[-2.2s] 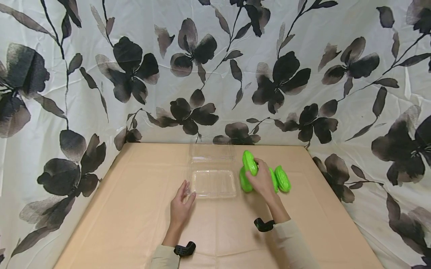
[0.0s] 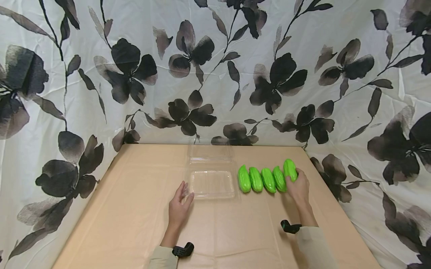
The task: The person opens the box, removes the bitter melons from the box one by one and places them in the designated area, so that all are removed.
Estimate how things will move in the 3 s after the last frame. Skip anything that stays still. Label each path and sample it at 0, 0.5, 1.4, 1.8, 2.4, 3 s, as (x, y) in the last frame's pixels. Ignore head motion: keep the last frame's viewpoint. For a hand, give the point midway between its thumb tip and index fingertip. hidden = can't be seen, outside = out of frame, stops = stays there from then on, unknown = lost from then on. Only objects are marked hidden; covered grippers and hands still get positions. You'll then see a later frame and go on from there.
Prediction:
green bitter melon: (290, 170) (292, 173) (290, 179) stops
right hand: (294, 173) (297, 176) (296, 182) (296, 182) (296, 179) (283, 174)

